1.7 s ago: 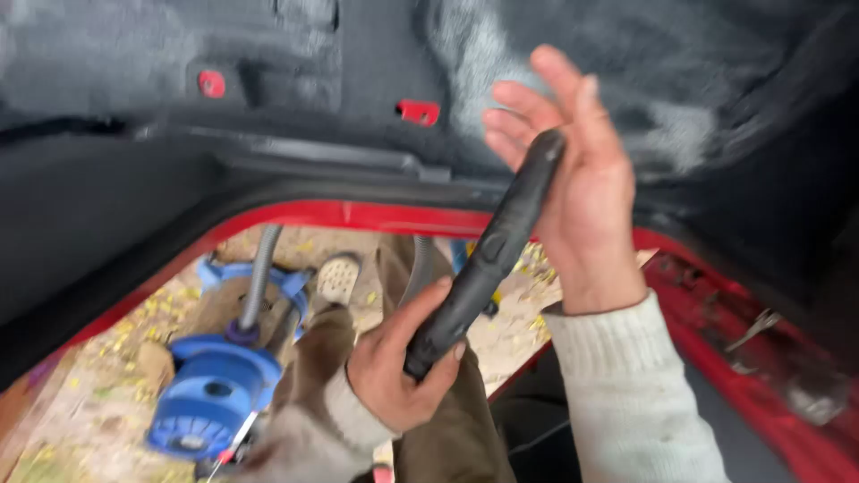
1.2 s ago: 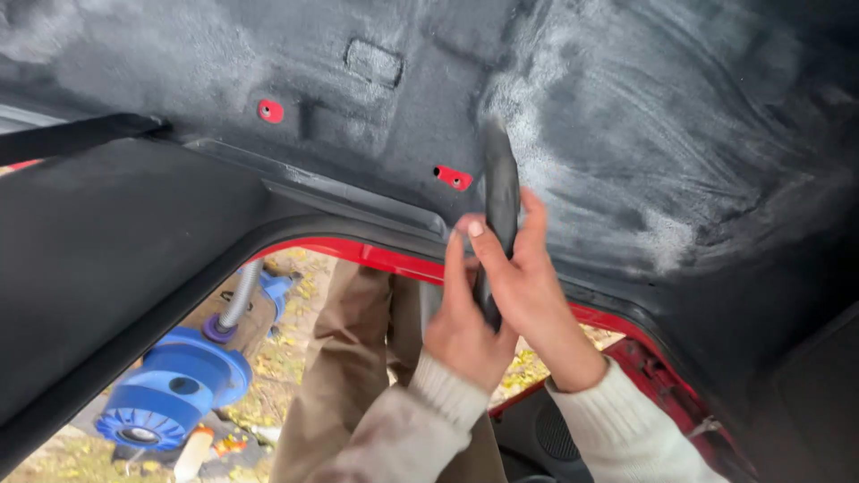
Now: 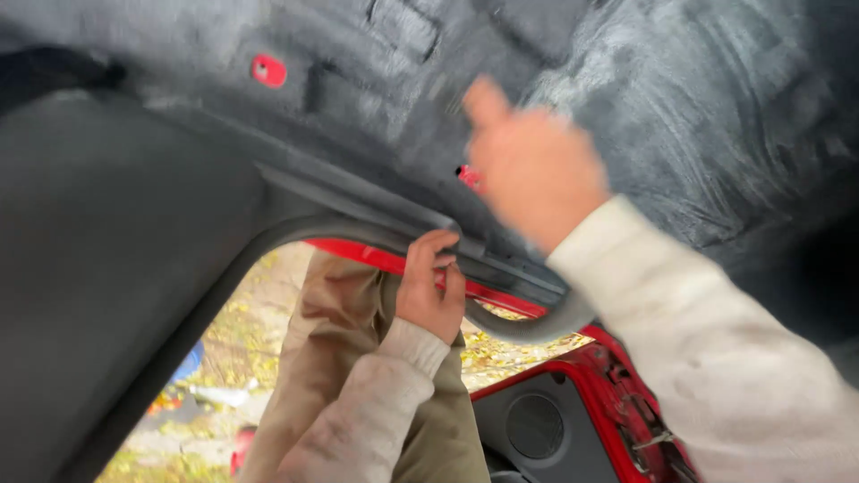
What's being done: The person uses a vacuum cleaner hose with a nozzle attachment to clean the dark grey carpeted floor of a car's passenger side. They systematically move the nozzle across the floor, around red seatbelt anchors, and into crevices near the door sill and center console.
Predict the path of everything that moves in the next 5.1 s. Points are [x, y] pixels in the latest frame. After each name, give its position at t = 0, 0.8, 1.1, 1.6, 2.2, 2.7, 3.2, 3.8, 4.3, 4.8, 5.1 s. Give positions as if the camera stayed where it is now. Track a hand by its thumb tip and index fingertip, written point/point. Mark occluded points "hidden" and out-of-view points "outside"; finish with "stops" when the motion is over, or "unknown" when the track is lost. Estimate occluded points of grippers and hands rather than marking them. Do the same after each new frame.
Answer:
vacuum hose with black nozzle: [507, 154] [479, 181] [528, 165] [583, 141] [543, 230] [540, 250] [529, 239] [491, 184] [521, 216] [367, 194] [369, 177]
left hand: [453, 266]/[454, 234] [438, 279]/[442, 257] [439, 279]/[447, 259] [456, 277]/[465, 262] [464, 273]/[475, 261] [453, 271]/[466, 261] [447, 270]/[461, 266] [438, 263]/[445, 253] [368, 247]/[352, 237] [362, 260]/[354, 255] [364, 258]/[360, 254]
right hand: [484, 143]/[487, 107] [464, 196]/[467, 157] [509, 174]/[513, 128] [564, 142]/[582, 90] [532, 237]/[539, 190] [527, 258]/[526, 214] [508, 250]/[498, 208] [462, 203]/[449, 157] [494, 232]/[479, 184] [358, 208]/[341, 153] [359, 196]/[334, 142]

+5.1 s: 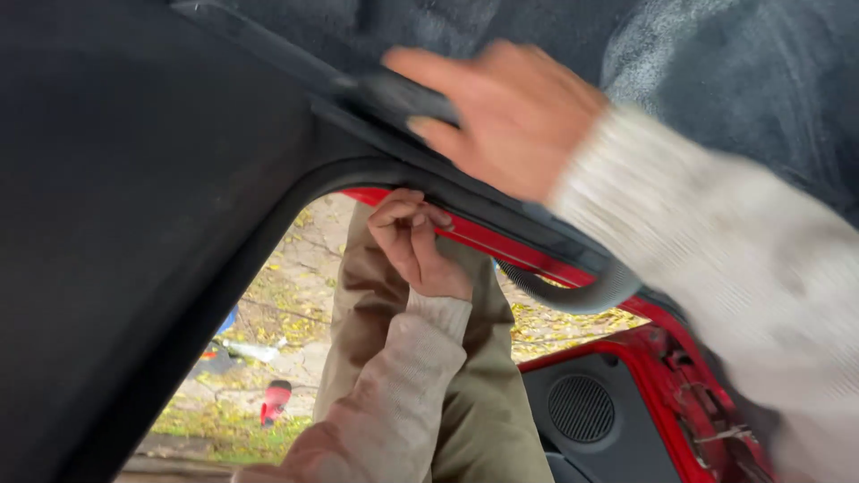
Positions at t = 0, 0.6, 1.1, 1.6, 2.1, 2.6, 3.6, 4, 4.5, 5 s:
vacuum hose with black nozzle: [440, 110] outside [335, 26] [308, 9] outside outside outside [426, 48] [400, 65] [373, 19]
left hand: [420, 214]/[416, 209] [419, 214]/[413, 204] [444, 193]/[440, 185] [445, 182]/[437, 176] [455, 188]/[449, 180] [449, 178]/[446, 173] [450, 168]/[449, 160] [441, 163]/[442, 157] [458, 172]/[450, 167] [451, 191]/[437, 182]
right hand: [427, 133]/[401, 63] outside [345, 46]/outside [299, 10]/outside outside outside outside [415, 65]/outside [397, 72]/outside [331, 42]/outside

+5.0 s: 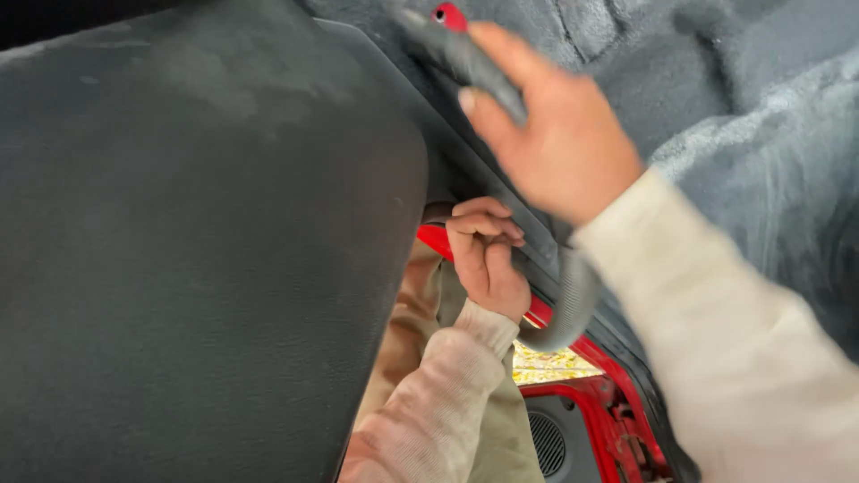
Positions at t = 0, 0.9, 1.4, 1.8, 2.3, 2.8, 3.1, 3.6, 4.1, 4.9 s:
vacuum hose with black nozzle: [506, 97] [563, 164] [537, 134] [543, 113] [548, 109] [591, 161] [573, 116] [577, 124] [592, 143] [586, 124]
left hand: [495, 239]/[491, 230] [498, 229]/[491, 220] [509, 221]/[508, 220] [517, 235]/[524, 237] [507, 229]/[510, 233] [508, 223]/[514, 228] [508, 218]/[516, 225] [508, 228]/[513, 231] [512, 226]/[519, 228] [523, 221]/[532, 225]
right hand: [466, 105]/[467, 23] [532, 168]/[538, 105] [518, 134]/[540, 65] [540, 128]/[546, 64] [548, 128]/[550, 63] [561, 167]/[569, 123] [562, 131]/[572, 80] [556, 150]/[560, 125] [567, 147]/[580, 97] [561, 115]/[586, 66]

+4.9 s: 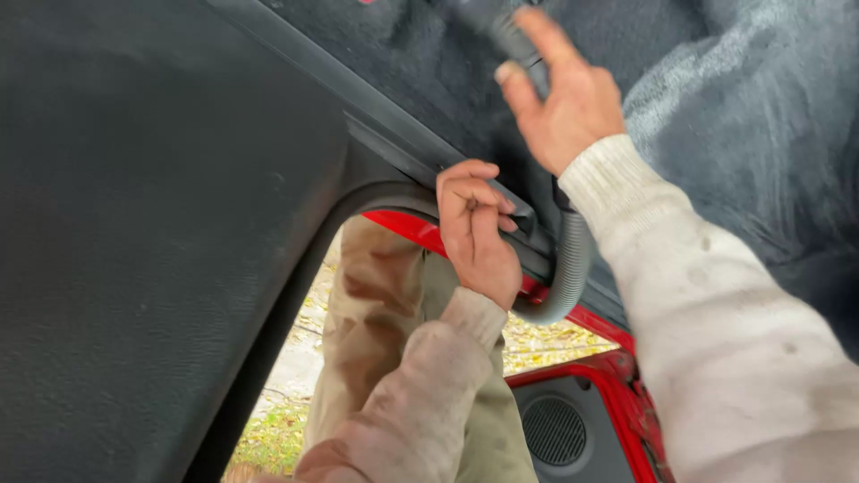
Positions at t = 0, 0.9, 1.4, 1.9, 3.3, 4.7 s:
vacuum hose with black nozzle: [537, 78] [527, 116] [450, 107] [538, 105] [543, 53] [492, 40]
left hand: [484, 197]/[493, 200] [546, 256]/[516, 192] [461, 197]/[424, 103] [500, 166]/[473, 39] [502, 122]/outside [488, 132]/[463, 42]
right hand: [507, 72]/[526, 11] [501, 107]/[528, 65] [625, 144]/[655, 101] [621, 233]/[657, 177] [619, 192]/[643, 131] [680, 142]/[714, 99]

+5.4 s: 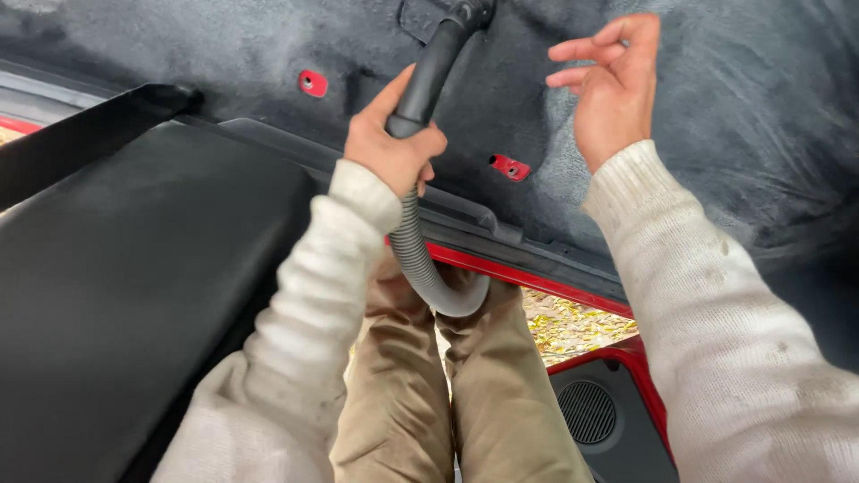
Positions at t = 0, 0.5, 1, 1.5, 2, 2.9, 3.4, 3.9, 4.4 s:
vacuum hose with black nozzle: [432, 70] [440, 38] [463, 20] [492, 31] outside outside outside outside outside
left hand: [437, 139]/[417, 64] [477, 85]/[451, 44] [503, 79]/[476, 35] [531, 87]/[470, 20] [520, 43]/outside [503, 17]/outside outside outside outside
right hand: [602, 88]/[608, 36] [610, 70]/[620, 17] outside outside outside outside outside outside outside

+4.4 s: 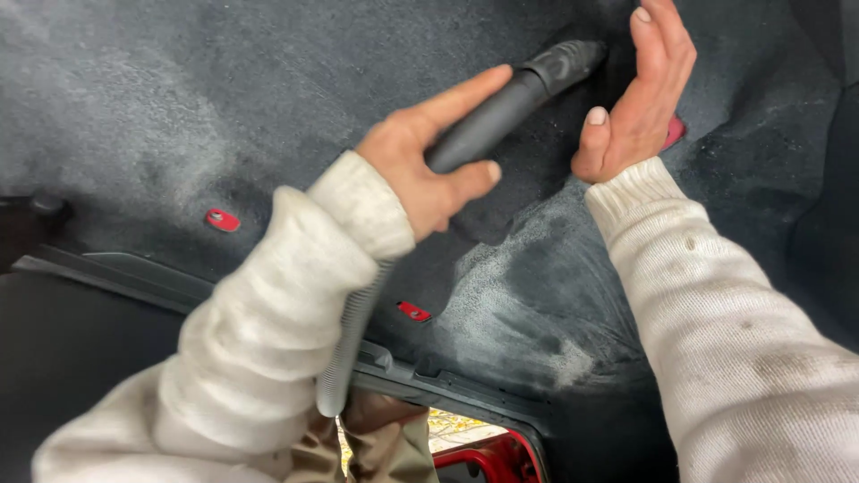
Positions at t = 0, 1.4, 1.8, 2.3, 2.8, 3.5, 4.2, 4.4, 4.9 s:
vacuum hose with black nozzle: [494, 118] [521, 172] [439, 177] [471, 122] [469, 92] [472, 142] [396, 122] [434, 174] [437, 196]
left hand: [492, 178]/[504, 69] [510, 232]/[512, 124] [448, 237]/[444, 136] [471, 180]/[470, 84] [425, 169]/[449, 92] [430, 218]/[458, 144] [383, 184]/[373, 112] [396, 232]/[416, 170] [397, 256]/[422, 196]
right hand: [596, 109]/[641, 15] [590, 99]/[630, 11] [593, 102]/[627, 9] [583, 107]/[620, 22] [590, 112]/[625, 25] [588, 109]/[625, 26] [584, 109]/[612, 27] [575, 110]/[564, 59] [579, 110]/[601, 49]

